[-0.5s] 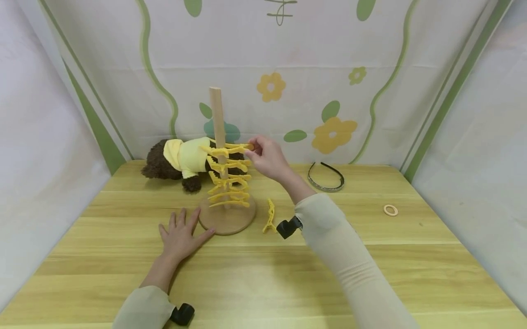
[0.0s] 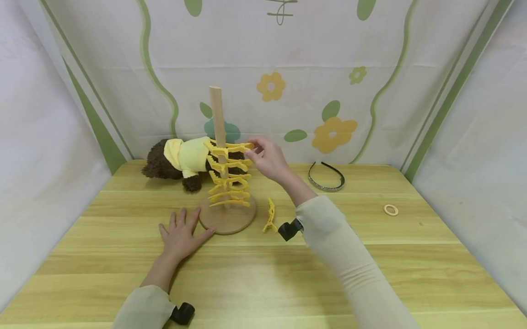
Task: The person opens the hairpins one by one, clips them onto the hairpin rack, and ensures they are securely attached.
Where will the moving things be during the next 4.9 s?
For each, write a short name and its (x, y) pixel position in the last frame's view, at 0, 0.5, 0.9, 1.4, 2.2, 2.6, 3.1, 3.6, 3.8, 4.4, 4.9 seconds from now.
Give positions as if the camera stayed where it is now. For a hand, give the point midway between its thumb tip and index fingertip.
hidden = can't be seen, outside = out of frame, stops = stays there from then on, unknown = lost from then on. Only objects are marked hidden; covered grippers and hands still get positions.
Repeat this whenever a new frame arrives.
yellow alligator hair clip: (271, 216) (271, 216) (271, 216) (271, 216) (271, 216) (271, 216) (273, 213) (278, 212) (279, 212) (283, 208) (295, 195)
right hand: (244, 147) (243, 148) (241, 146) (250, 146) (279, 205) (275, 225) (282, 225) (290, 219) (286, 222) (295, 215) (308, 198)

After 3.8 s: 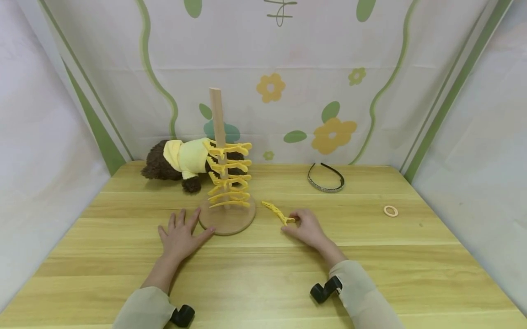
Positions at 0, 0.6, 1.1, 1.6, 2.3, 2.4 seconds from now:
yellow alligator hair clip: (278, 213) (283, 210) (294, 197) (293, 165) (270, 133) (265, 131)
right hand: (286, 223) (295, 216) (308, 199) (310, 168) (290, 135) (287, 134)

